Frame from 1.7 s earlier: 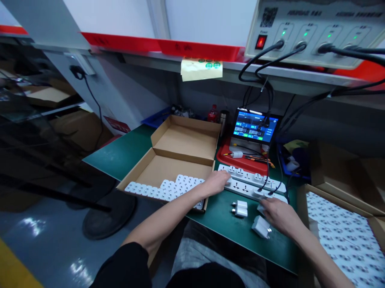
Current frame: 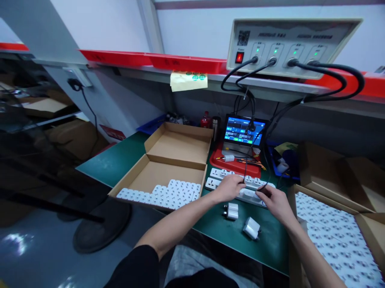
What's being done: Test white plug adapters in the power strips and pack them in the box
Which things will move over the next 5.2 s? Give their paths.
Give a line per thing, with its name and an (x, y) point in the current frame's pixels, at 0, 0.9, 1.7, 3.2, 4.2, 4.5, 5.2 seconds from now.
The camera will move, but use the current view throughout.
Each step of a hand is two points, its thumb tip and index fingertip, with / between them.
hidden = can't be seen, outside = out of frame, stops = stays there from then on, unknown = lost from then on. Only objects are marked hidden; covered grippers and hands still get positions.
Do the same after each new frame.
black test cable: (245, 173) (225, 172) stops
black test cable: (263, 186) (235, 176) stops
pair of white plug adapters: (250, 194) hidden (254, 195) (157, 182) hidden hidden hidden
white plug adapter: (232, 207) (232, 207) (232, 207) (232, 207) (247, 196) (249, 195) hidden
white plug adapter: (253, 225) (253, 225) (253, 225) hidden (256, 198) (256, 197) hidden
left hand: (244, 185)/(243, 189) (220, 181)/(220, 185) (232, 189)/(232, 184) (170, 172)/(165, 181) (245, 203)/(247, 201) (243, 195)/(248, 193) (224, 183)/(224, 181)
right hand: (256, 191)/(257, 192) (230, 183)/(230, 185) (256, 197)/(252, 189) unknown

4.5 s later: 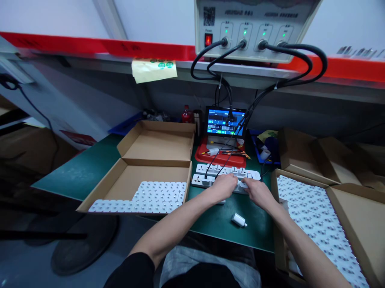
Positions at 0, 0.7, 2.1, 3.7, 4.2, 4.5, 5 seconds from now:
black test cable: (209, 166) (210, 164) (238, 169) (240, 172) stops
black test cable: (221, 170) (220, 170) (251, 175) stops
white plug adapter: (206, 182) (206, 182) (206, 182) (172, 183) hidden hidden hidden
white plug adapter: (214, 182) (214, 182) hidden (177, 184) hidden hidden hidden
white plug adapter: (239, 220) (239, 220) (239, 220) (239, 220) (231, 215) (216, 183) (209, 181)
left hand: (229, 185)/(234, 184) (210, 177)/(209, 175) (237, 181)/(235, 183) (175, 184)/(174, 174) (134, 183)/(133, 191) (194, 195)/(192, 191) (216, 211)/(218, 207)
right hand: (248, 189)/(242, 184) (221, 179)/(221, 178) (246, 183)/(248, 186) unknown

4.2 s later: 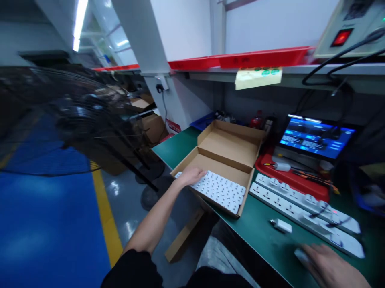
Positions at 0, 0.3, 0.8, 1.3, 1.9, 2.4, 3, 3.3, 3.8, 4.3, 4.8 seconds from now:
black test cable: (322, 210) (322, 210) (322, 210) (325, 207) (324, 206) (324, 206) (284, 178) (278, 178) (281, 182) stops
black test cable: (341, 222) (341, 222) (341, 222) (341, 222) (344, 222) (351, 220) (312, 203) (297, 194) (296, 194) (299, 193) (299, 193)
white plug adapter: (313, 222) (313, 222) (313, 222) (313, 222) (313, 222) (313, 222) hidden hidden hidden (326, 227) (332, 216)
white plug adapter: (331, 233) (331, 233) (331, 233) (331, 233) (331, 233) (331, 233) hidden hidden hidden (339, 232) (343, 225)
white plug adapter: (283, 226) (283, 226) (287, 232) (269, 196) (267, 195) (268, 197) stops
white plug adapter: (304, 258) (291, 208) (281, 202) (282, 207) stops
left hand: (206, 172)/(202, 178) (256, 207)/(253, 202) (281, 239)/(283, 236) (268, 195)/(271, 195) (267, 195)/(272, 193) (297, 211)/(297, 204) (283, 192)/(280, 196) (274, 191)/(272, 194) (272, 193)/(270, 196) (311, 225)/(316, 225) (340, 214)/(341, 207)
right hand: (300, 251)/(296, 244) (295, 213)/(288, 202) (287, 207)/(281, 201) (323, 220)/(318, 214) (334, 229)/(336, 232) (336, 229)/(334, 231) (306, 209)/(302, 212) (289, 200)/(286, 202) (290, 202)/(288, 202) (340, 235)/(332, 224) (348, 231)/(342, 217)

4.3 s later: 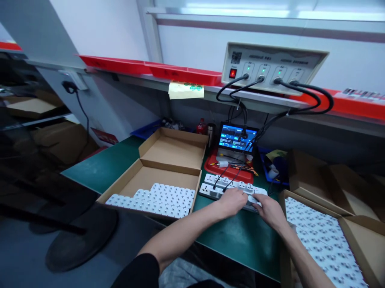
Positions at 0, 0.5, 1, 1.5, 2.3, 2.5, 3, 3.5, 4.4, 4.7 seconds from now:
white plug adapter: (247, 200) (244, 191) (144, 171) hidden hidden hidden hidden hidden hidden hidden
white plug adapter: (254, 201) (249, 195) (152, 173) hidden hidden hidden hidden hidden hidden hidden
row of white plug adapters: hidden hidden hidden hidden outside outside (278, 245) (221, 225) (223, 221) (222, 222)
row of white plug adapters: hidden hidden hidden hidden hidden hidden (308, 249) (298, 246) (245, 230) (250, 232)
left hand: (240, 203)/(243, 201) (248, 189)/(250, 183) (151, 175)/(152, 171) (156, 181)/(154, 183) outside/(320, 265) outside/(316, 265) (278, 267)/(286, 226) (217, 242)/(223, 209) (226, 231)/(227, 204) (227, 240)/(226, 213)

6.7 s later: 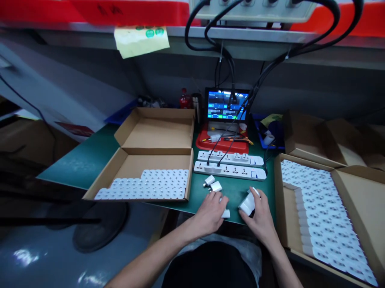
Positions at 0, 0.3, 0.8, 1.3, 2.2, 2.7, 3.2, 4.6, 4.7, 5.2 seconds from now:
row of white plug adapters: (220, 200) (220, 200) (219, 205) (215, 200) (218, 198) (212, 174) hidden (226, 203) (225, 200) (222, 198)
left hand: (220, 217)/(228, 205) (221, 218)/(231, 198) (219, 217)/(227, 202) (219, 212)/(217, 187) (220, 210)/(219, 181) (222, 198)/(215, 167) unknown
right hand: (243, 207)/(250, 187) (240, 206)/(243, 187) (220, 189)/(216, 185) (215, 181)/(209, 176) (242, 205)/(250, 186) (241, 206)/(250, 186) (243, 208)/(251, 185) (235, 219)/(251, 180) (236, 214)/(250, 179) (244, 213)/(233, 203)

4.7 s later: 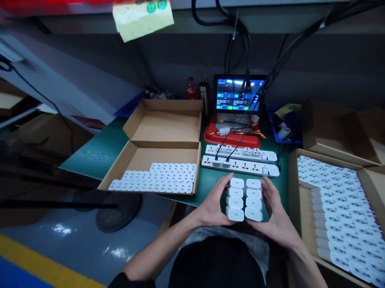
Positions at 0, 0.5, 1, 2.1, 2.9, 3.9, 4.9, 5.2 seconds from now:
black test cable: (220, 147) (220, 147) (220, 147) (222, 145) (250, 148) (255, 148) stops
black test cable: (234, 150) (234, 150) (234, 150) (235, 151) (269, 154) stops
white plug adapter: (217, 163) (217, 163) (217, 163) (217, 163) (217, 163) (219, 162) (226, 167) (189, 146)
white plug adapter: (226, 165) (226, 165) (226, 165) (226, 165) (226, 165) (226, 165) (232, 167) (194, 149)
row of white plug adapters: (236, 199) (232, 195) (228, 188) stops
left hand: (239, 222)/(232, 174) (232, 209)/(241, 187) (246, 185)/(248, 180) (219, 157)/(219, 154) (250, 162)/(250, 165) (221, 164)/(224, 157) (231, 168)/(228, 153) (193, 148)/(193, 147)
right hand: (248, 214)/(264, 177) (255, 212)/(243, 201) (268, 171)/(262, 166) (230, 160)/(230, 160) (263, 164)/(263, 167) (256, 164)/(256, 166) (233, 166)/(232, 160) (260, 184)/(254, 175)

